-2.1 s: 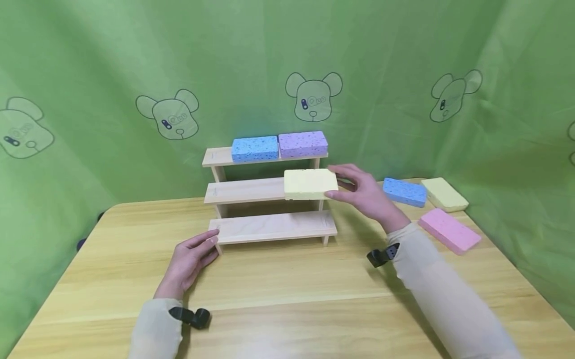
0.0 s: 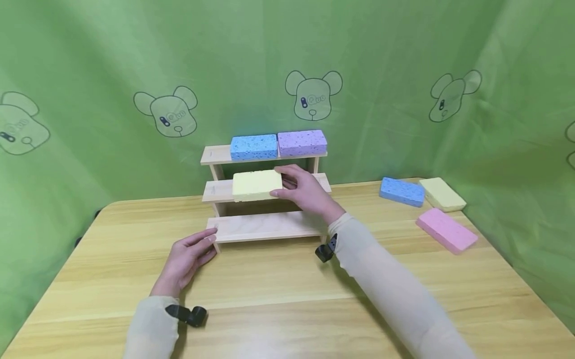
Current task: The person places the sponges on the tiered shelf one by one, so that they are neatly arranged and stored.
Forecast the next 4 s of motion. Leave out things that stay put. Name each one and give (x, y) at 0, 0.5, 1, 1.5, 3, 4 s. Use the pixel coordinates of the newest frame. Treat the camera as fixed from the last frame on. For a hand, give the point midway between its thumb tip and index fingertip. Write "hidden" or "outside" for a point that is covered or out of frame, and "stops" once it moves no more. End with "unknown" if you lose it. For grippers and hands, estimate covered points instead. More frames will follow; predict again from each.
right hand: (287, 180) (284, 179) (289, 179) (307, 180) (381, 196) (450, 214)

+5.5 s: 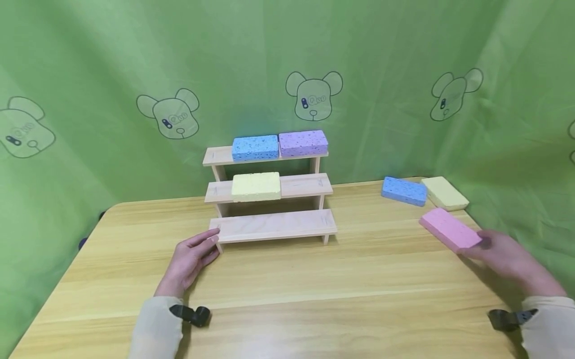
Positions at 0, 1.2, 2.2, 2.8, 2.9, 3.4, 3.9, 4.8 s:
pink sponge: (450, 230) (429, 219) (404, 210) (389, 207) (386, 204) (373, 199) (356, 193) (337, 188)
right hand: (483, 239) (463, 224) (438, 212) (422, 207) (419, 205) (406, 199) (390, 192) (371, 187)

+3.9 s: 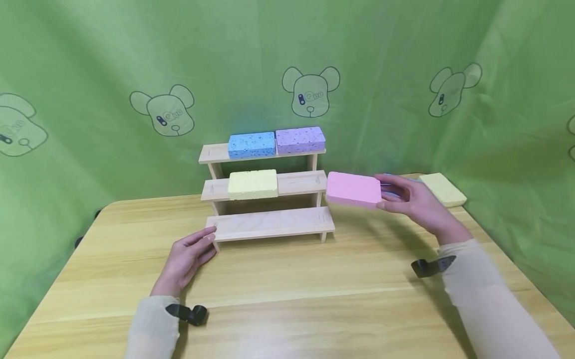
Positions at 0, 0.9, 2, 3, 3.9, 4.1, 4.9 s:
pink sponge: (354, 190) (335, 186) (315, 178) (306, 178) stops
right hand: (388, 189) (369, 184) (349, 175) (339, 175) (343, 174) (349, 175) (374, 182)

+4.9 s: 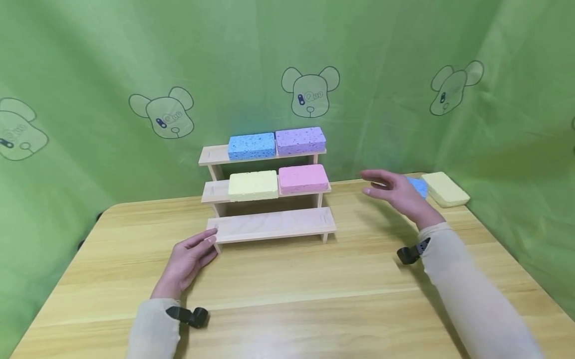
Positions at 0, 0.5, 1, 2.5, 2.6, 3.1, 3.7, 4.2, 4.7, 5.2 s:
blue sponge: (417, 186) (417, 186) (417, 186) (417, 186) (405, 188) (403, 188) (406, 190) (408, 194) (405, 196) (402, 196)
right hand: (375, 181) (393, 184) (413, 184) (424, 186) (424, 187) (424, 189) (425, 191) stops

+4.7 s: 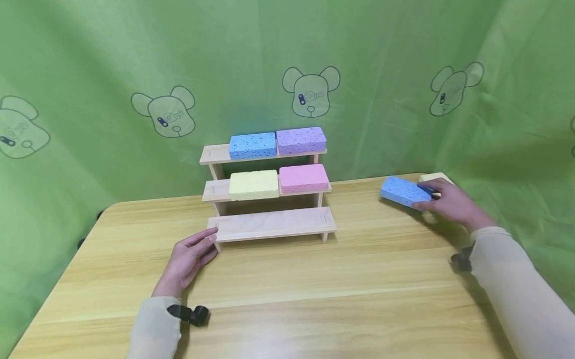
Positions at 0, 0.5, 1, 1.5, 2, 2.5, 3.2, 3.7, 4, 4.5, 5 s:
blue sponge: (406, 193) (404, 195) (401, 199) (396, 204) (389, 207) (384, 210) (374, 212) (362, 215) (350, 216) (338, 216) (323, 218)
right hand: (426, 194) (425, 195) (424, 200) (418, 205) (414, 207) (409, 210) (400, 212) (386, 213) (374, 213) (362, 214) (347, 215)

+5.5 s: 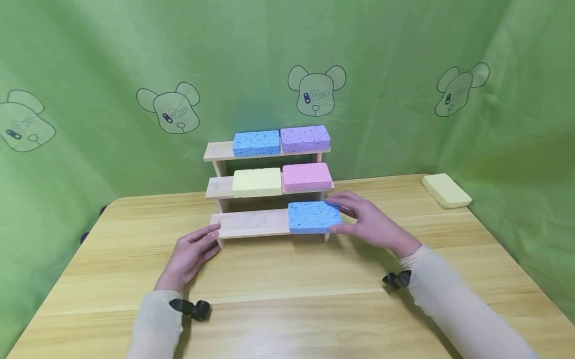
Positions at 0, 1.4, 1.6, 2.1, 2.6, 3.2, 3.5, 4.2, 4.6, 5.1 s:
blue sponge: (314, 217) (288, 219) (283, 222) (270, 222) (259, 222) stops
right hand: (341, 214) (313, 217) (308, 218) (296, 219) (285, 219) (283, 218) (292, 215) (313, 216) (324, 214) (344, 210)

